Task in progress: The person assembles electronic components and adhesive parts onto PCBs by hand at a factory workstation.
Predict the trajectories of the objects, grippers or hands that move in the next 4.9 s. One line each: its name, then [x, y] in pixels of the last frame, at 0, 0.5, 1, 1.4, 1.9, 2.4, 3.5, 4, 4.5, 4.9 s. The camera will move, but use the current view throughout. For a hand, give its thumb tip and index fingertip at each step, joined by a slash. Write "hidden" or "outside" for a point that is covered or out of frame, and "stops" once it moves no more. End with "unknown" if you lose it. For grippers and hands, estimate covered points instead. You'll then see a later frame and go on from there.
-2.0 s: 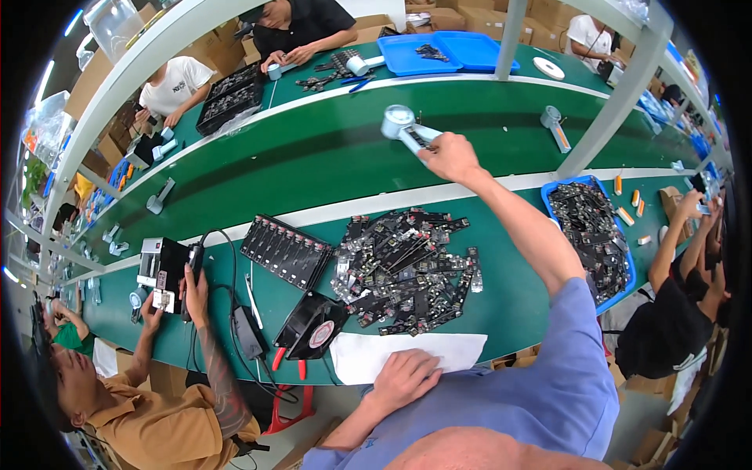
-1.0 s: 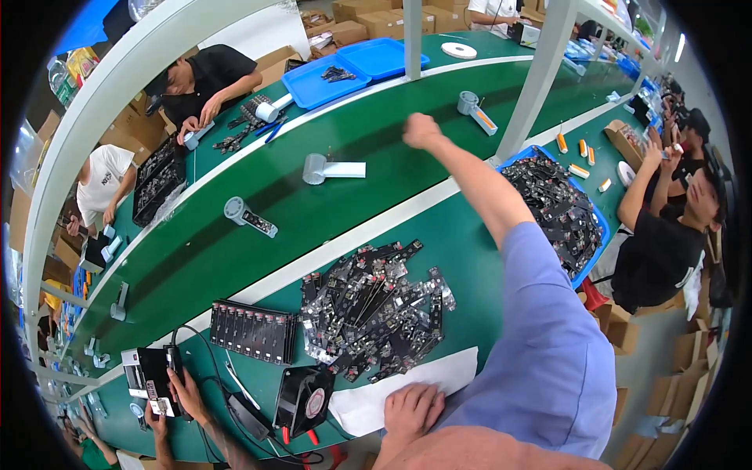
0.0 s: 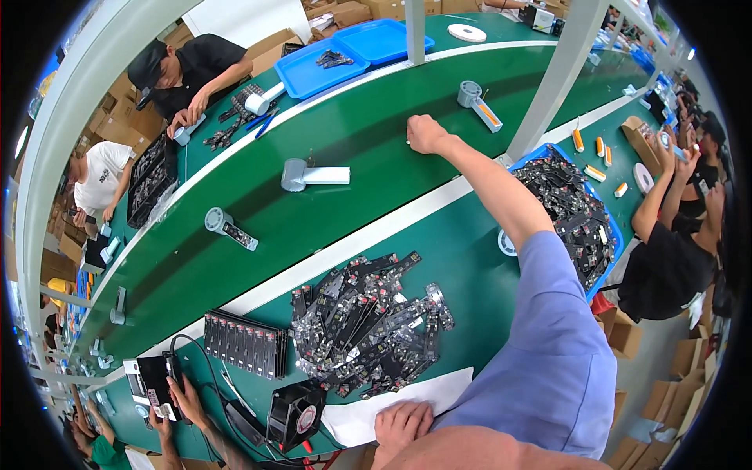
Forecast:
light blue handheld fan with orange battery: [478, 105] [478, 103] [421, 187] [417, 409] [416, 430] stops
left hand: [429, 409]/[425, 404] [427, 409]/[426, 405] [424, 410]/[420, 406] [415, 413]/[392, 399] [372, 406]/[367, 395] [369, 396]/[365, 385] [357, 419]/[353, 413] [363, 413]/[358, 408] [364, 418]/[356, 411] [381, 403]/[360, 390]
right hand: [409, 139]/[412, 136] [473, 120]/[482, 111] [445, 202]/[436, 177] [447, 392]/[430, 384] outside outside [414, 336]/[409, 321] [418, 257]/[417, 253] [395, 268]/[396, 253] [413, 391]/[402, 378]

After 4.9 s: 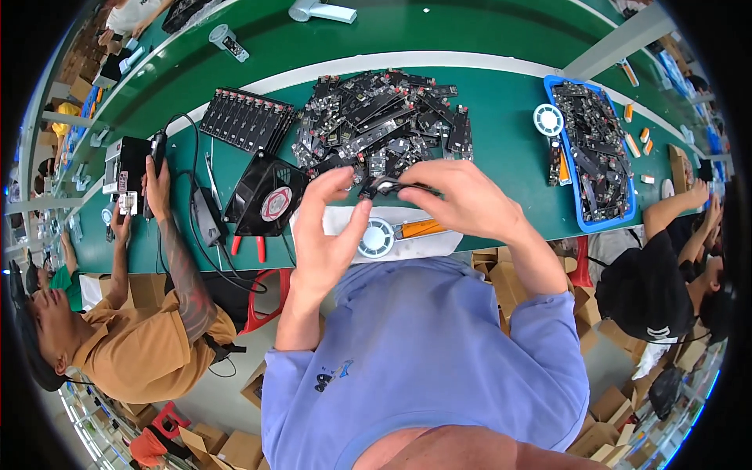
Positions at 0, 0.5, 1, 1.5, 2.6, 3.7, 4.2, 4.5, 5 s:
narrow black circuit board: [394, 187] [439, 208] [435, 217] [428, 218] [424, 223] [423, 223] [425, 222] [430, 220] [431, 224]
left hand: [367, 205]/[353, 176] [400, 229]/[402, 218] [400, 225]/[398, 218] [401, 224]/[400, 218] [402, 225]/[400, 220] [401, 227]/[402, 222] [398, 228]/[397, 222] [396, 242]/[396, 234] [401, 237]/[402, 229]
right hand: [405, 207]/[399, 186] [430, 208]/[418, 179] [420, 217]/[414, 197] [416, 222]/[415, 200] [415, 226]/[412, 210] [412, 225]/[413, 214] [410, 222]/[408, 209] [414, 221]/[413, 207] [420, 229]/[419, 214]

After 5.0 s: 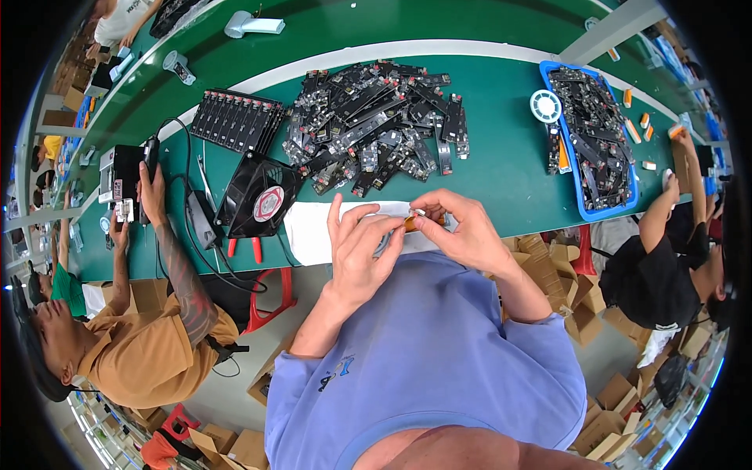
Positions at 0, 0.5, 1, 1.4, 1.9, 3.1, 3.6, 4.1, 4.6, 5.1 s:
light blue handheld fan with orange battery: [402, 226] [402, 226] [402, 226] [402, 226] [402, 226] [402, 226] [402, 226] [392, 230] [387, 231] [388, 234]
narrow black circuit board: [428, 216] [422, 224] [425, 217] [422, 219] [422, 213] [420, 215] [395, 269] [383, 274] [379, 272] [377, 272]
left hand: [398, 231]/[398, 223] [397, 229]/[396, 222] [397, 230]/[398, 223] [396, 227]/[397, 219] [397, 222]/[396, 216] [396, 224]/[395, 216] [410, 270]/[402, 252] [398, 269]/[394, 250] [392, 273]/[384, 258] [390, 272]/[377, 257]
right hand: [417, 221]/[415, 207] [413, 227]/[409, 210] [417, 221]/[410, 204] [414, 227]/[410, 210] [412, 223]/[410, 206] [415, 221]/[409, 206] [412, 244]/[407, 236] [409, 257]/[402, 240] [407, 258]/[401, 245] [404, 260]/[399, 247]

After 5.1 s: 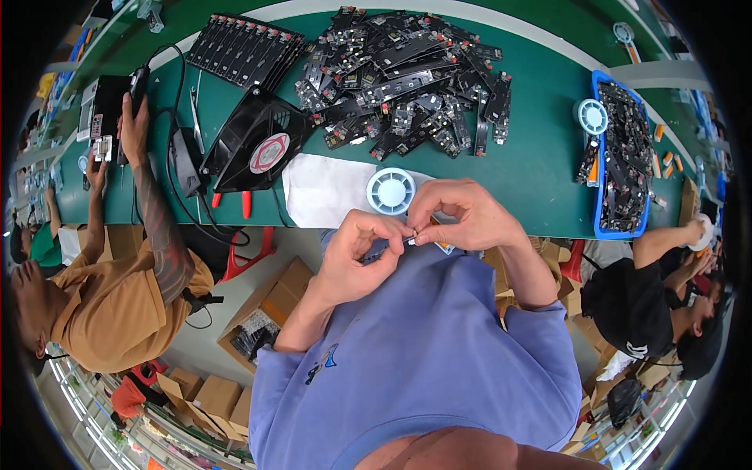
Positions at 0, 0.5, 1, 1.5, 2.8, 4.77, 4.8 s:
light blue handheld fan with orange battery: [407, 210] [411, 209] [420, 214] [420, 200] stops
narrow black circuit board: [385, 249] [395, 239] [417, 251] [438, 232] [464, 210] [449, 203] [450, 203]
left hand: [397, 251]/[389, 233] [403, 247]/[393, 226] [396, 223]/[422, 192] [409, 215]/[415, 183] [412, 220]/[422, 206] [406, 212]/[414, 200] [406, 212]/[414, 199]
right hand: [418, 241]/[415, 226] [422, 230]/[420, 201] [430, 222]/[427, 205] [440, 240]/[462, 179] [451, 226]/[453, 190] [455, 218]/[451, 192] [455, 217]/[451, 192]

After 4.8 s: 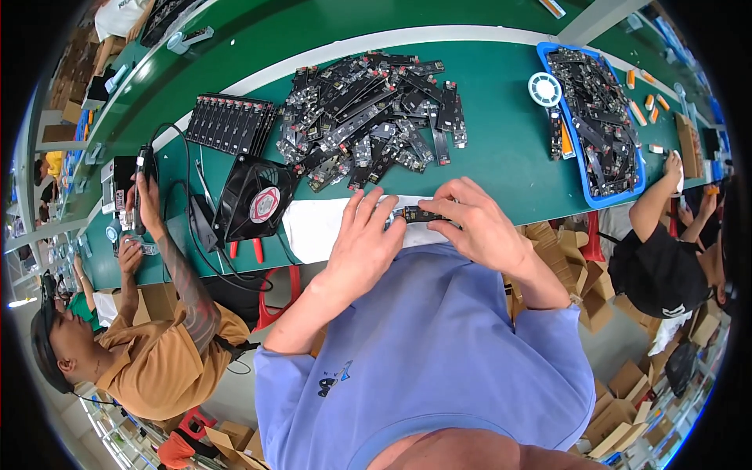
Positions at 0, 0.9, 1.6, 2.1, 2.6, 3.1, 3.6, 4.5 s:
light blue handheld fan with orange battery: [403, 217] [404, 214] [393, 208] [354, 202] [357, 177] [369, 164] [379, 112] outside
narrow black circuit board: [428, 215] [422, 213] [417, 223] [380, 211] [378, 197] [385, 187] [395, 138] outside
left hand: [394, 233]/[397, 220] [401, 230]/[400, 210] [387, 235]/[395, 219] [393, 226]/[376, 199] [372, 202]/[361, 167] [375, 187]/[368, 149] [393, 205]/[382, 169] [414, 228]/[412, 214]
right hand: [436, 227]/[425, 205] [425, 226]/[413, 206] [427, 228]/[422, 212] [400, 213]/[389, 203] [391, 225]/[380, 189] [392, 221]/[388, 181] [411, 170]/[401, 138] [343, 4]/[357, 6]

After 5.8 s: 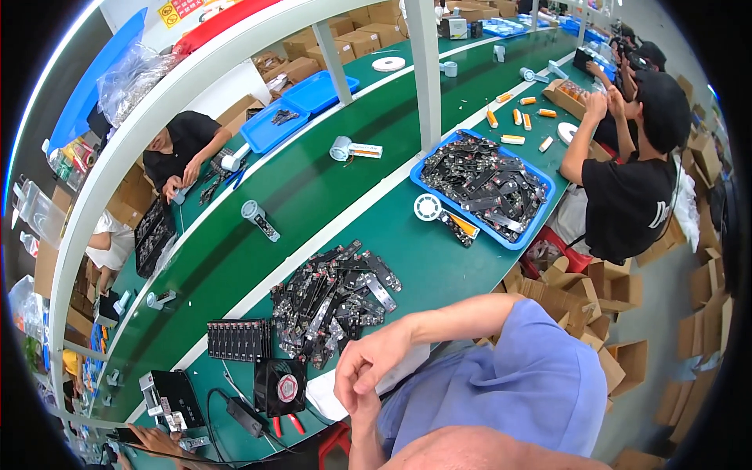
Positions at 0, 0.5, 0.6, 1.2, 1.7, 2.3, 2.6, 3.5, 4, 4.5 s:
light blue handheld fan with orange battery: [354, 149] [354, 149] [354, 149] [343, 153] [313, 252] [347, 368] [347, 368] [348, 361] [345, 364] [352, 364]
narrow black circuit board: hidden hidden hidden hidden hidden hidden hidden [413, 307] [414, 308] [369, 317]
left hand: [370, 370]/[354, 351] [398, 365]/[390, 358] [394, 364]/[388, 357] [389, 363]/[386, 360] [374, 372]/[350, 364] [367, 387]/[347, 374] [372, 379]/[365, 368] [369, 367]/[362, 365] [364, 366]/[360, 360] [375, 367]/[367, 361]
right hand: [359, 401]/[356, 410] [364, 313]/[358, 313] [341, 228]/[340, 227] [360, 161]/[363, 155] [356, 235]/[355, 244] [388, 341]/[385, 338] [369, 319]/[365, 313] [422, 292]/[411, 284] [423, 312]/[411, 307] [360, 328]/[362, 315]

